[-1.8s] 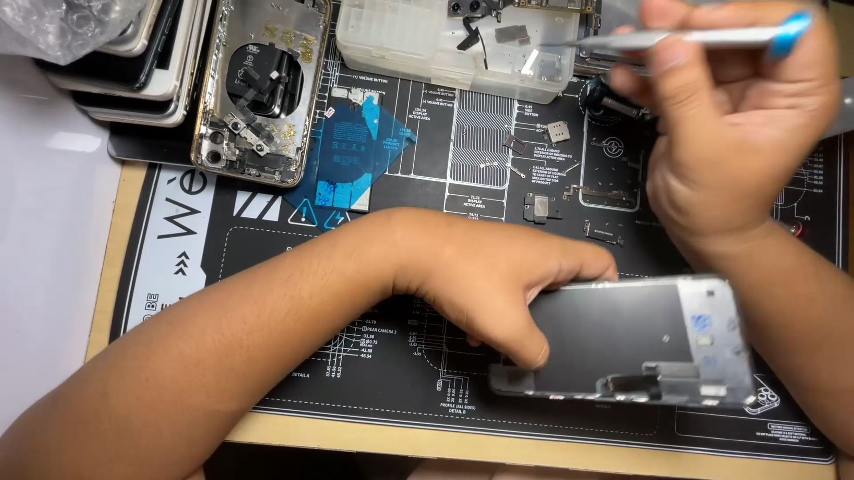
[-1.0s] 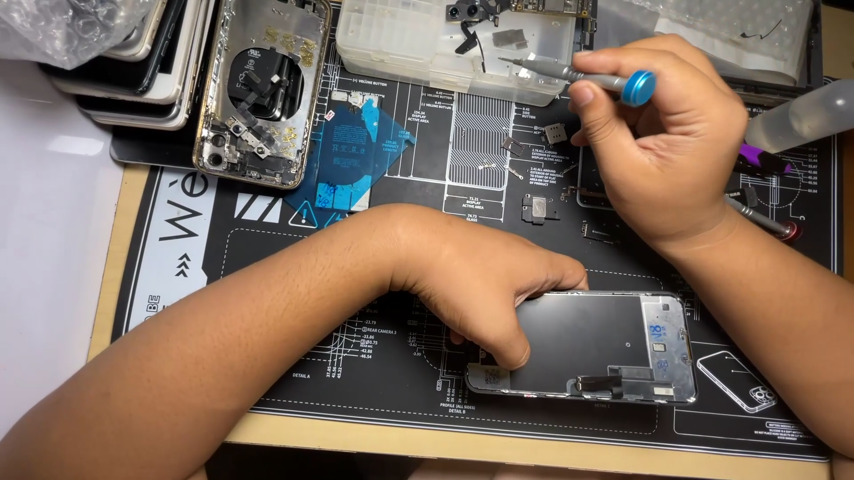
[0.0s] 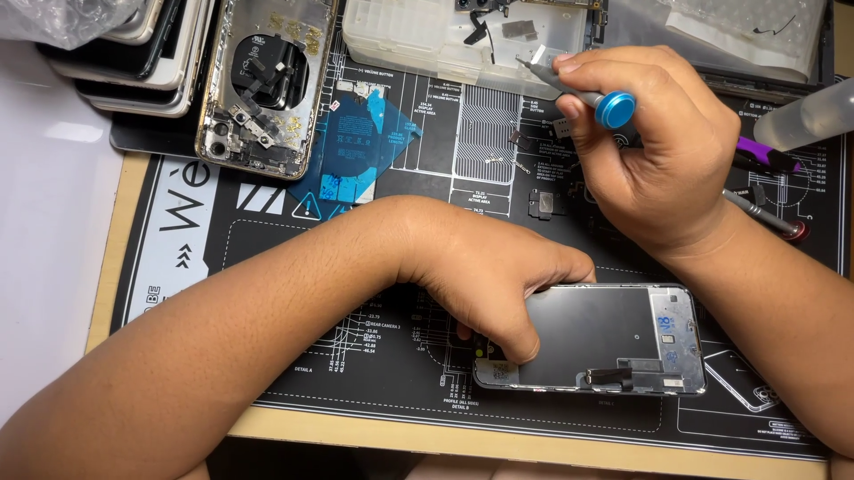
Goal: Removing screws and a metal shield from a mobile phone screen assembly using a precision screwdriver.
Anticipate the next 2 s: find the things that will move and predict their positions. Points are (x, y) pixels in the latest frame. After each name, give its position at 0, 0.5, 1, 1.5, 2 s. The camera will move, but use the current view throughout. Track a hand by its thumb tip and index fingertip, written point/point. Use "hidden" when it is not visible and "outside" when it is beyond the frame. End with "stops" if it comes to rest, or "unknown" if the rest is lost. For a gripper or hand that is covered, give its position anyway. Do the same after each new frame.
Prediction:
phone screen assembly: (590, 337) (588, 339) (586, 338) (584, 338) (572, 367)
silver precision screwdriver with blue cap: (579, 91) (604, 78) (572, 88) (582, 86) (584, 153)
left hand: (520, 358)/(552, 322) (519, 356)/(555, 327) (521, 355)/(555, 325) (520, 356)/(553, 323) (483, 381)/(543, 346)
right hand: (568, 92)/(570, 79) (602, 76)/(605, 67) (559, 90)/(560, 79) (578, 86)/(576, 77) (575, 158)/(576, 143)

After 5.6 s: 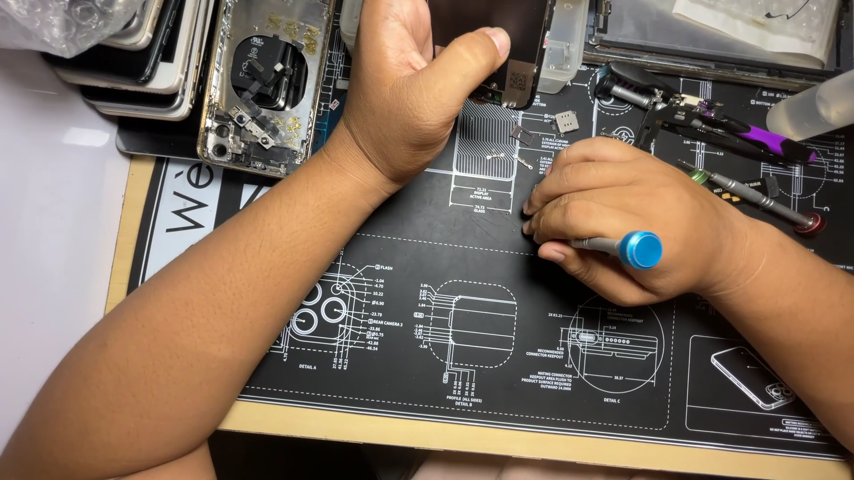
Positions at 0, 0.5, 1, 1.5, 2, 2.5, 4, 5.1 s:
phone screen assembly: hidden hidden (489, 13) (512, 29) (494, 12) (498, 17) (491, 27) (495, 33)
silver precision screwdriver with blue cap: (590, 244) (649, 200) (606, 166) (603, 179) (602, 170) (608, 166) (578, 164) (563, 163)
right hand: (544, 246)/(541, 241) (570, 199)/(624, 120) (549, 199)/(660, 103) (552, 201)/(655, 129) (553, 192)/(655, 106) (562, 185)/(664, 102) (530, 204)/(601, 102) (521, 204)/(578, 92)

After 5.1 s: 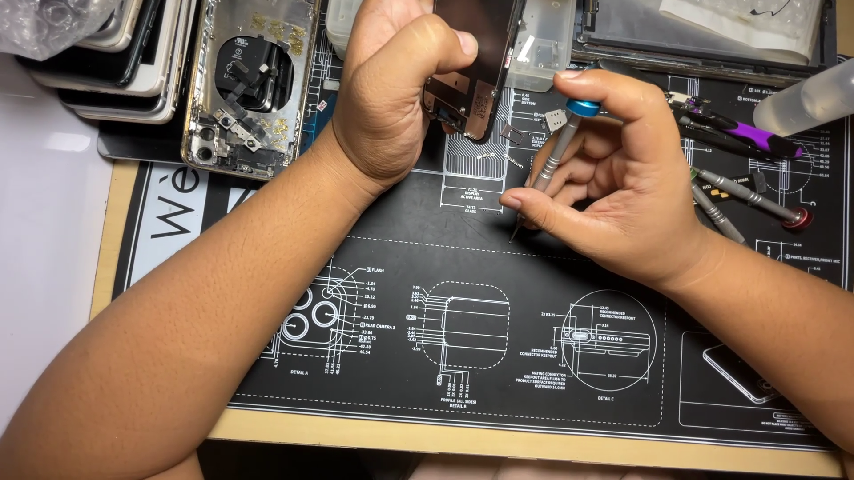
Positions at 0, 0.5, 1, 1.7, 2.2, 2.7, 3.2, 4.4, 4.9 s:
phone screen assembly: (480, 32) (480, 31) (480, 37) (481, 38) (483, 38) (482, 38) (486, 26) (538, 57) (538, 59)
silver precision screwdriver with blue cap: (551, 163) (551, 164) (549, 180) (520, 186) (515, 188) (514, 188) (615, 134) (740, 55) (739, 58)
left hand: (470, 39)/(454, 28) (470, 41)/(439, 50) (473, 45)/(450, 71) (472, 44)/(459, 71) (473, 43)/(453, 72) (474, 44)/(458, 70) outside (544, 85)/(559, 21) (546, 85)/(554, 22)
right hand: (510, 205)/(565, 92) (512, 202)/(565, 91) (532, 215)/(585, 104) (520, 210)/(532, 96) (506, 211)/(518, 109) (507, 212)/(516, 109) (592, 146)/(713, 25) (780, 44)/(769, 27) (776, 49)/(769, 28)

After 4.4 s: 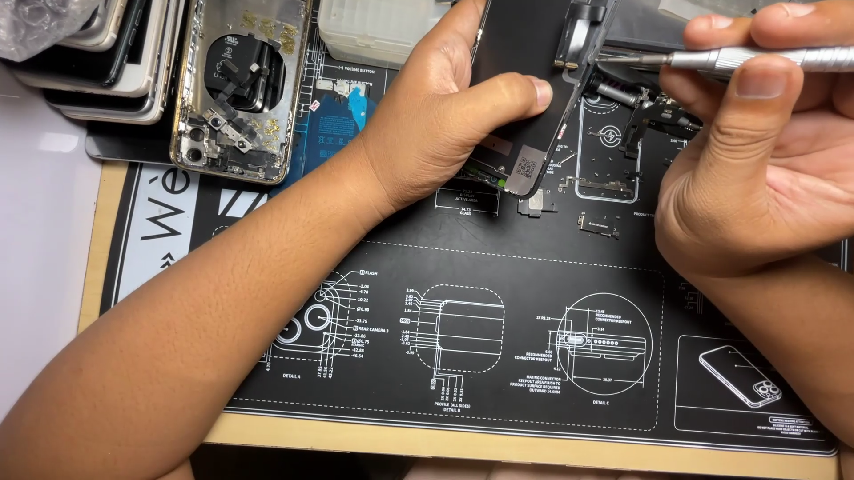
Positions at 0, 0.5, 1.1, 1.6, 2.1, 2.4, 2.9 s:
phone screen assembly: (534, 59) (534, 60) (536, 63) (515, 45) (511, 39) (501, 33) (501, 32)
left hand: (540, 87)/(555, 22) (542, 88)/(550, 23) (544, 91)/(554, 25) (539, 70)/(542, 10) (534, 66)/outside (528, 55)/outside (525, 59)/outside
right hand: (782, 49)/(771, 30) (778, 53)/(771, 32) (776, 54)/(768, 33) (789, 66)/(771, 38) (800, 53)/(742, 36) (769, 48)/(802, 58) (784, 43)/(814, 18)

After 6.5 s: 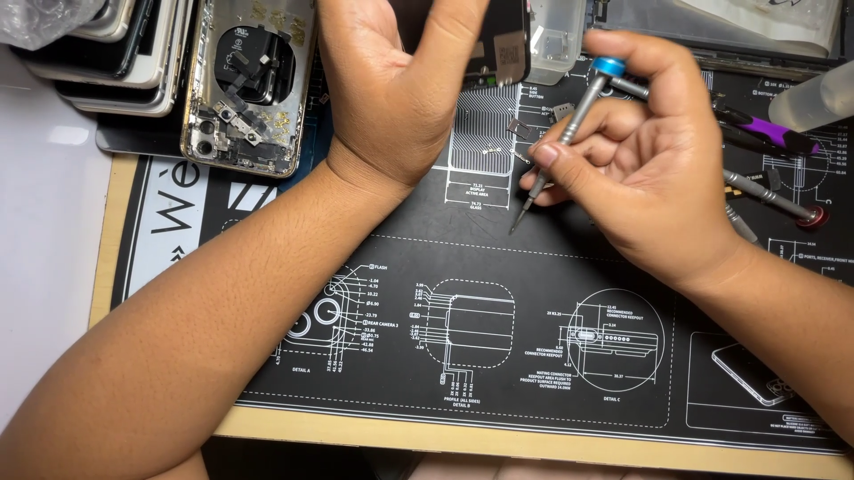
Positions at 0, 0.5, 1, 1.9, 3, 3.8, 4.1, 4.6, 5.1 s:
phone screen assembly: hidden outside (501, 69) (518, 137) (524, 164) (521, 172) (523, 172) (523, 171) (524, 178)
silver precision screwdriver with blue cap: (564, 140) (725, 23) (752, 8) (778, 5) (776, 58) (769, 63) (771, 74) (776, 78) (777, 153)
right hand: (541, 152)/(593, 47) outside outside outside outside/(816, 20) (809, 42)/(781, 41) (795, 58)/(771, 53) (818, 70)/(755, 68) (682, 165)/(748, 181)

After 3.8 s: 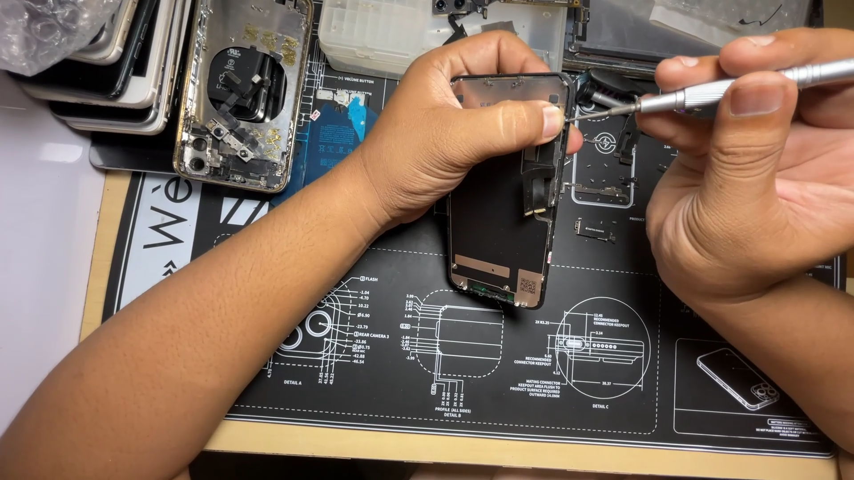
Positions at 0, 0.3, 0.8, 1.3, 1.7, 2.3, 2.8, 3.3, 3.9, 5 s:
phone screen assembly: (507, 189) (509, 190) (509, 189) (510, 196) (506, 201) (505, 193) (505, 191) (510, 198) (442, 168) (468, 181)
silver precision screwdriver with blue cap: (737, 88) (739, 99) (742, 103) (750, 170) (751, 179) (748, 163) (749, 143) (748, 132) (722, 106) (565, 131)
left hand: (562, 120)/(545, 97) (561, 122)/(547, 100) (562, 115)/(545, 89) (559, 134)/(545, 94) (559, 138)/(546, 104) (560, 128)/(545, 96) (562, 124)/(544, 95) (567, 136)/(550, 103) (488, 64)/(511, 41) (508, 100)/(511, 79)
right hand: (771, 71)/(748, 66) (757, 86)/(739, 78) (778, 98)/(725, 92) (662, 181)/(725, 196) (726, 164)/(704, 172) (750, 144)/(708, 144) (765, 156)/(745, 103) (749, 119)/(715, 129) (683, 104)/(718, 82) (535, 153)/(597, 65)

